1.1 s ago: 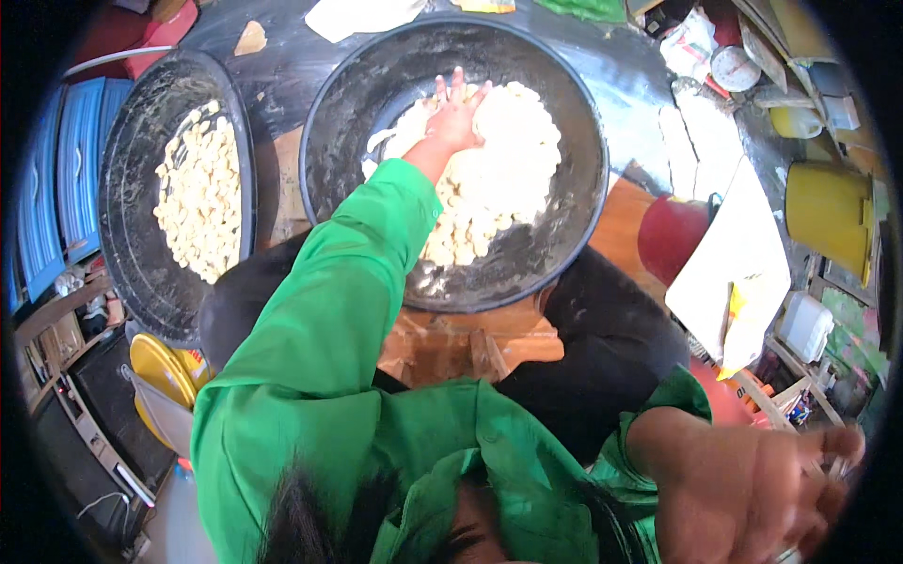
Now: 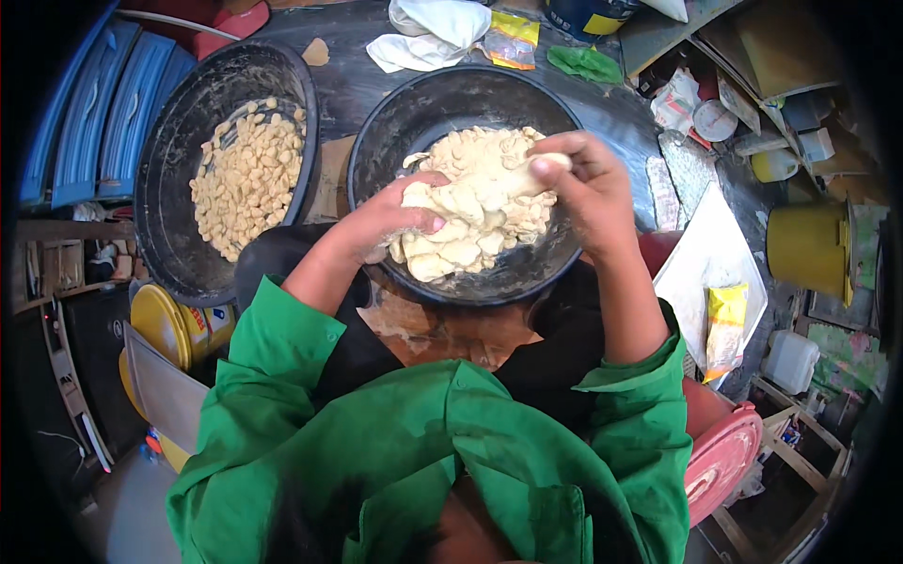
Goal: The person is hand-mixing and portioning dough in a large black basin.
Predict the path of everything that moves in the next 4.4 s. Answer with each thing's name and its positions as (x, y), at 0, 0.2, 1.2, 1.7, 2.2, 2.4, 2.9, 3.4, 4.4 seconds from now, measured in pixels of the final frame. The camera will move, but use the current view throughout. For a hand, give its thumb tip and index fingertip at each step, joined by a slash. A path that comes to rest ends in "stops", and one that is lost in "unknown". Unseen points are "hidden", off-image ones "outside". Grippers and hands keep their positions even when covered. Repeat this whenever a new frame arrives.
large lump of pale dough: (460, 219) (458, 221) (471, 219) (464, 220) (469, 223) (470, 222) (473, 224) (474, 226) (483, 231)
left hand: (441, 228)/(457, 194) (455, 210)/(465, 185) (471, 226)/(481, 187) (460, 189)/(477, 176) (463, 180)/(480, 170) (469, 167)/(491, 174) (472, 173)/(495, 190) (473, 164)/(487, 170) (494, 186)/(517, 179)
right hand: (534, 168)/(532, 153) (598, 143)/(600, 118) (524, 177)/(515, 162) (501, 217)/(484, 188) (595, 130)/(598, 100) (496, 188)/(490, 161) (518, 169)/(512, 153) (490, 207)/(477, 187) (557, 132)/(546, 123)

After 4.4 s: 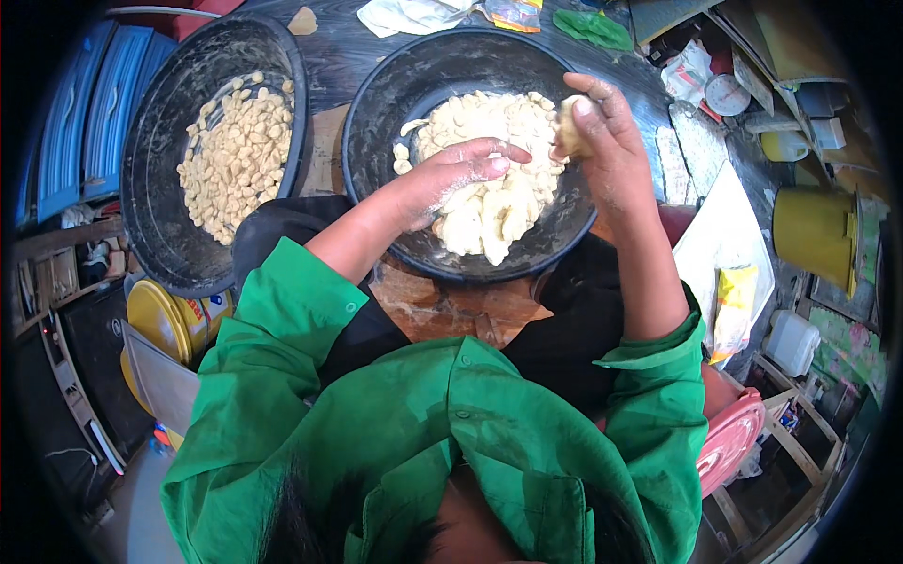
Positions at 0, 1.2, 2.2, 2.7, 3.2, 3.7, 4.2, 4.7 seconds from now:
large lump of pale dough: (487, 202) (481, 181) (472, 168) (482, 175) (472, 170) (469, 165) (483, 161) (490, 169)
left hand: (506, 162)/(529, 152) (481, 163)/(513, 133) (452, 121)/(503, 118) (482, 140)/(495, 123) (450, 129)/(495, 115) (453, 128)/(502, 118) (471, 136)/(491, 109) (478, 170)/(506, 124)
right hand: (579, 104)/(564, 92) (580, 120)/(599, 113) (615, 116)/(608, 90) (523, 155)/(531, 144) (526, 170)/(519, 140) (528, 180)/(523, 135) (522, 183)/(516, 141) (531, 168)/(530, 131)

